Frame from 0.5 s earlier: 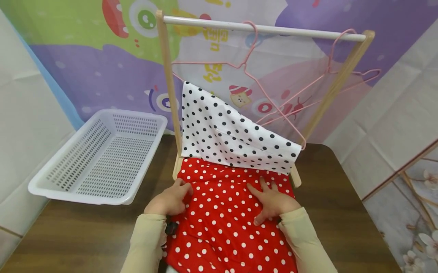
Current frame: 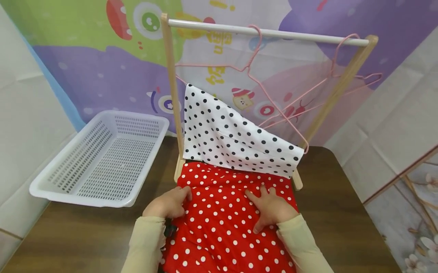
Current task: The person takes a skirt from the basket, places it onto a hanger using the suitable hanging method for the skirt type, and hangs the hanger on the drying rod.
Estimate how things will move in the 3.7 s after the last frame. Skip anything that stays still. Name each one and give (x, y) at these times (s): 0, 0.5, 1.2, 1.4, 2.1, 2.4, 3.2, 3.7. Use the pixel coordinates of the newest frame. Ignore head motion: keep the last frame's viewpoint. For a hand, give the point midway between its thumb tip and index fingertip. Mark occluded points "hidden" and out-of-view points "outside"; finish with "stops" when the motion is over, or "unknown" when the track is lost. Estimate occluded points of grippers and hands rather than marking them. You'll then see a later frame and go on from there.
red polka-dot skirt: (231, 220) (229, 221) (237, 218) (239, 218) (238, 217) (236, 216) (239, 219) (239, 220)
pink wire hanger: (326, 85) (326, 85) (326, 85) (326, 85) (326, 85) (326, 85) (326, 85) (335, 89)
wooden drying rack with white rod: (268, 33) (268, 33) (276, 34) (283, 35) (296, 36) stops
left hand: (190, 205) (184, 186) (188, 183) (192, 181) (196, 179) (190, 183) (185, 189) (186, 187)
right hand: (248, 207) (249, 202) (260, 189) (262, 189) (260, 194) (258, 196) (302, 174) (316, 90)

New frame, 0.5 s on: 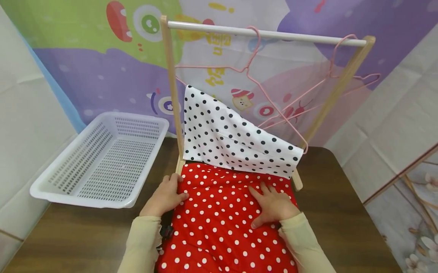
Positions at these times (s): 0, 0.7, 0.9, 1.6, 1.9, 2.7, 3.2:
red polka-dot skirt: (229, 221) (238, 219) (239, 218) (238, 217) (236, 217) (239, 220) (239, 220)
wooden drying rack with white rod: (267, 33) (274, 35) (281, 36) (294, 37) stops
left hand: (184, 187) (189, 183) (192, 182) (196, 180) (190, 184) (185, 189) (186, 188)
right hand: (249, 202) (260, 189) (262, 189) (260, 195) (258, 196) (302, 174) (315, 91)

